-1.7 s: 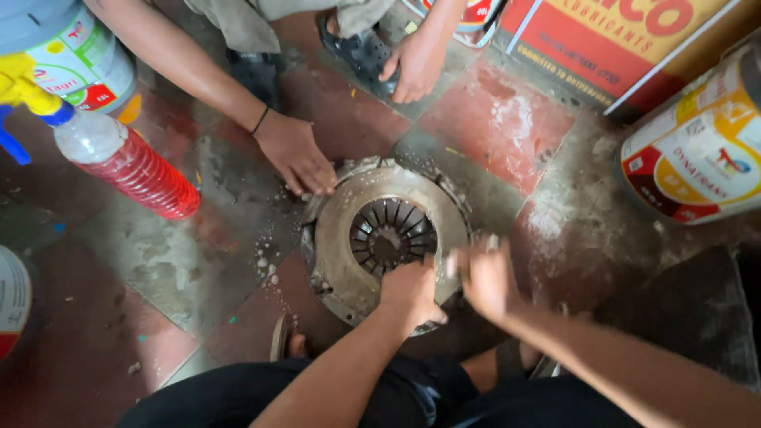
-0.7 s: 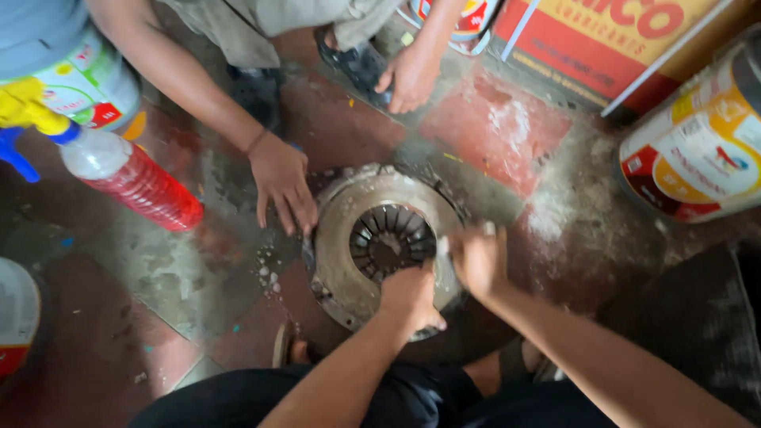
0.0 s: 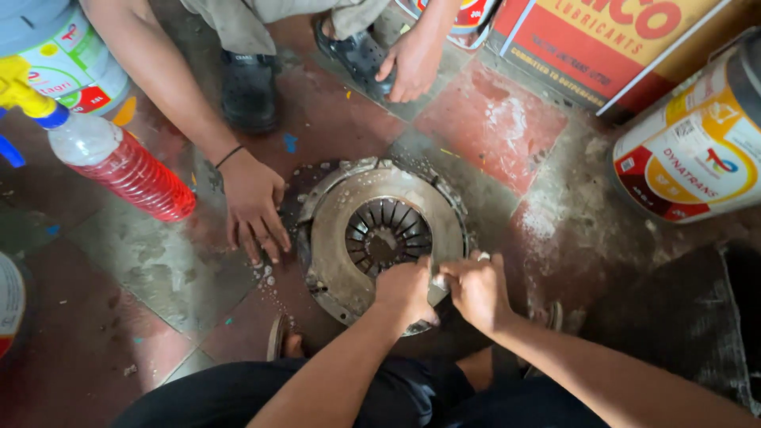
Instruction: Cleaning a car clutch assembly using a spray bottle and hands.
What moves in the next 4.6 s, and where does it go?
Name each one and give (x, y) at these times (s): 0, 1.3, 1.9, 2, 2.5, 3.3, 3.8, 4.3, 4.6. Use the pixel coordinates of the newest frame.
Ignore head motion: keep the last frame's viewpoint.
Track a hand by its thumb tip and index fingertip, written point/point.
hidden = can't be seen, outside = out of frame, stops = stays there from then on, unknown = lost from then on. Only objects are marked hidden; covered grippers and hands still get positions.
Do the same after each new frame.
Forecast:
small piece of sandpaper: (441, 281) (441, 262) (441, 233) (444, 271) (446, 283) (452, 265) (446, 231) (448, 235) (458, 248)
right hand: (452, 266)/(443, 270) (453, 260)/(446, 258) (449, 227)/(447, 230) (455, 262)/(448, 266) (454, 273)/(447, 275) (459, 261)/(456, 257) (459, 237)/(458, 244) (455, 230)/(455, 228) (459, 238)/(462, 246)

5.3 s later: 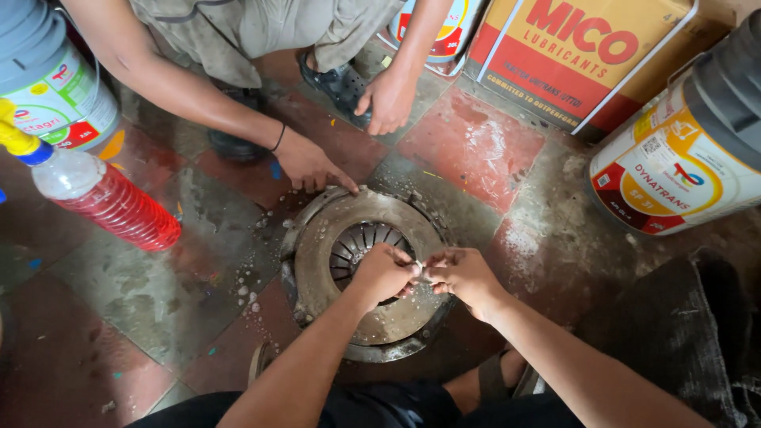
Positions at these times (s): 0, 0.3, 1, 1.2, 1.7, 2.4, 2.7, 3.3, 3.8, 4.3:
small piece of sandpaper: (421, 271) (420, 281) (426, 284) (428, 285) (431, 282) (416, 310) (425, 270) (416, 295) (424, 291) (429, 267)
left hand: (420, 267)/(417, 272) (415, 271)/(417, 280) (423, 333)/(399, 299) (411, 332)/(399, 302) (411, 336)/(402, 304) (410, 335)/(405, 303) (414, 346)/(404, 300) (411, 345)/(398, 301) (411, 342)/(398, 302) (413, 340)/(399, 309)
right hand: (430, 273)/(427, 268) (439, 289)/(421, 280) (443, 307)/(422, 285) (440, 305)/(422, 292) (446, 292)/(433, 265) (442, 305)/(427, 288) (438, 285)/(432, 274) (442, 307)/(419, 290) (435, 307)/(422, 294) (442, 284)/(423, 263)

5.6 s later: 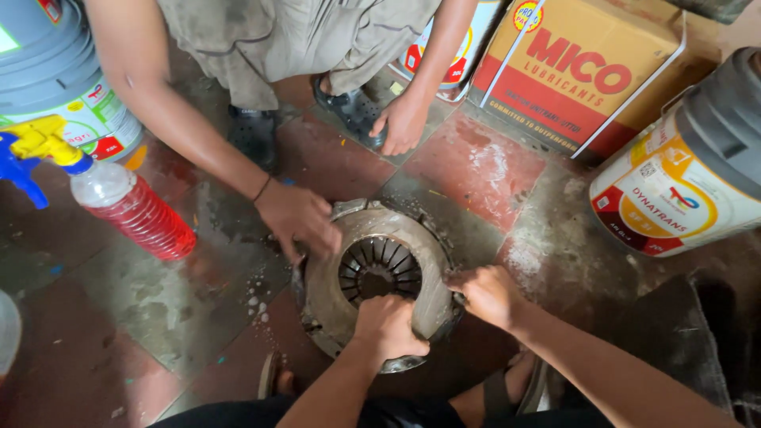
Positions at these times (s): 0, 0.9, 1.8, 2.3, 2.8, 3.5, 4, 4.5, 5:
round metal clutch pressure plate: (376, 283) (376, 282) (377, 283) (375, 285) (368, 284) (393, 282) stops
small piece of sandpaper: (451, 282) (445, 308) (425, 318) (434, 293) (426, 297) (431, 301) (431, 299) (431, 296) (431, 290)
left hand: (421, 347)/(410, 322) (424, 343)/(412, 319) (424, 341)/(410, 315) (426, 350)/(406, 323) (416, 273)/(402, 259) (351, 332)/(324, 302) (437, 296)/(422, 277) (310, 229)/(343, 220) (362, 246)/(386, 285)
right hand: (466, 300)/(444, 292) (450, 326)/(429, 303) (447, 333)/(444, 321) (441, 308)/(427, 293) (439, 314)/(426, 306) (451, 318)/(448, 314) (446, 310)/(441, 301) (449, 310)/(442, 308) (447, 307)/(450, 308)

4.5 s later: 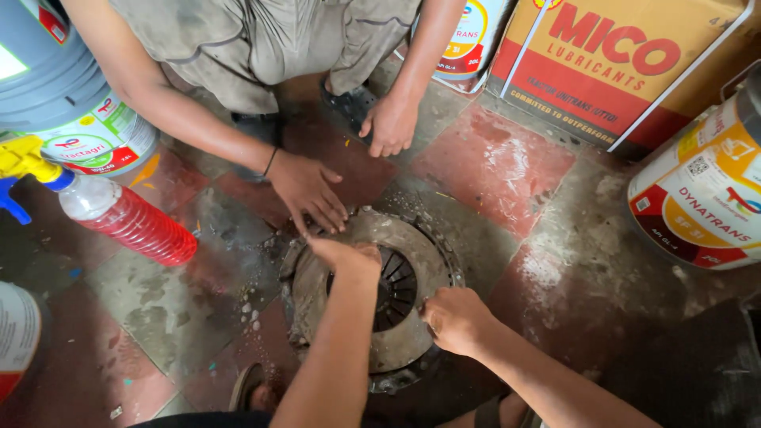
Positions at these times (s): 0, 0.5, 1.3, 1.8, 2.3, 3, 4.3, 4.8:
round metal clutch pressure plate: (372, 295) (372, 295) (356, 297) (358, 297) (357, 298) (356, 293) (363, 280) (363, 279)
small piece of sandpaper: (422, 309) (424, 302) (445, 284) (422, 346) (439, 294) (434, 293) (416, 328) (426, 330)
left hand: (298, 234)/(338, 223) (349, 253)/(379, 292) (390, 347)/(390, 330) (397, 369)/(391, 334) (398, 371)/(395, 335) (374, 377)/(391, 312) (390, 378)/(397, 313) (386, 370)/(396, 316)
right hand: (440, 325)/(433, 323) (440, 321)/(443, 322) (458, 316)/(462, 317) (437, 349)/(434, 347) (446, 320)/(426, 306) (442, 311)/(430, 298) (434, 339)/(416, 328) (433, 332)/(422, 318)

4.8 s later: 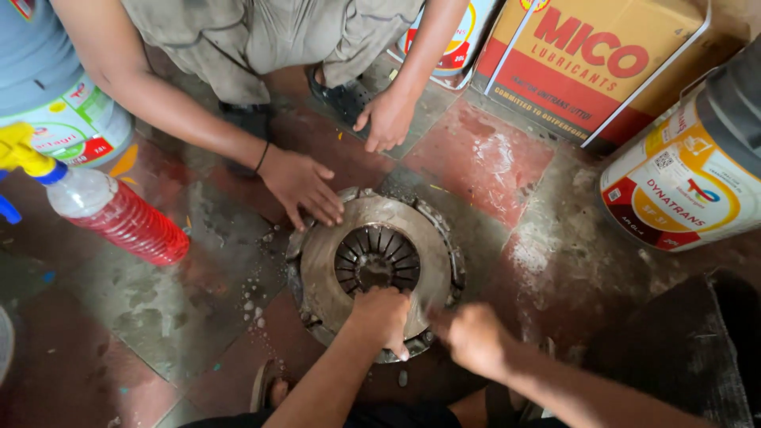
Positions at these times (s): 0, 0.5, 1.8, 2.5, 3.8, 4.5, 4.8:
small piece of sandpaper: (434, 319) (449, 287) (432, 300) (424, 301) (443, 292) (429, 316) (436, 302)
left hand: (398, 361)/(403, 308) (394, 360)/(408, 294) (387, 365)/(402, 289) (364, 374)/(385, 309) (361, 358)/(377, 304) (364, 373)/(379, 309) (364, 377)/(381, 311)
right hand: (441, 320)/(429, 308) (460, 314)/(430, 291) (445, 312)/(425, 298) (429, 307)/(419, 295) (446, 299)/(449, 299) (445, 318)/(451, 322) (465, 316)/(464, 314)

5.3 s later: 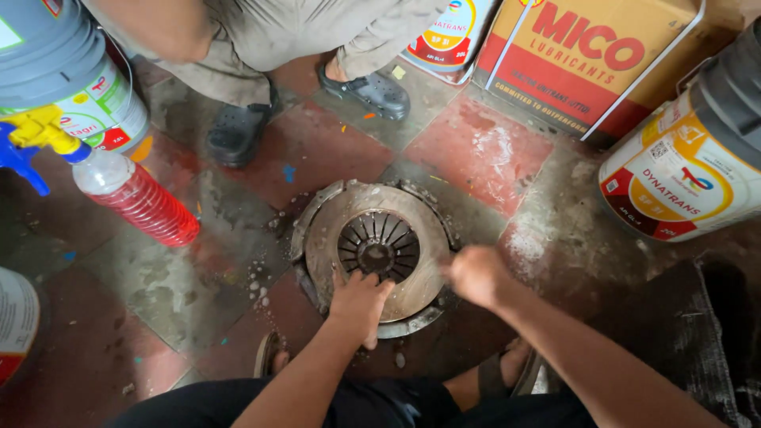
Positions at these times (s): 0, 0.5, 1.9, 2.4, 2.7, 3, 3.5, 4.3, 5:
small piece of sandpaper: (442, 266) (409, 302) (433, 260) (413, 298) (417, 300) (427, 294) (448, 270) (440, 266) (437, 267)
left hand: (366, 347)/(389, 283) (366, 346)/(386, 286) (370, 337)/(385, 282) (371, 343)/(388, 282) (371, 343)/(390, 280) (372, 346)/(389, 282) (371, 347)/(389, 285) (410, 296)/(405, 289) (408, 297)/(402, 291)
right hand: (451, 291)/(449, 291) (440, 309)/(447, 310) (443, 285)/(446, 286) (440, 308)/(438, 306) (440, 308)/(447, 310) (432, 288)/(453, 304) (451, 290)/(437, 282) (431, 276)/(433, 258) (427, 278)/(443, 270)

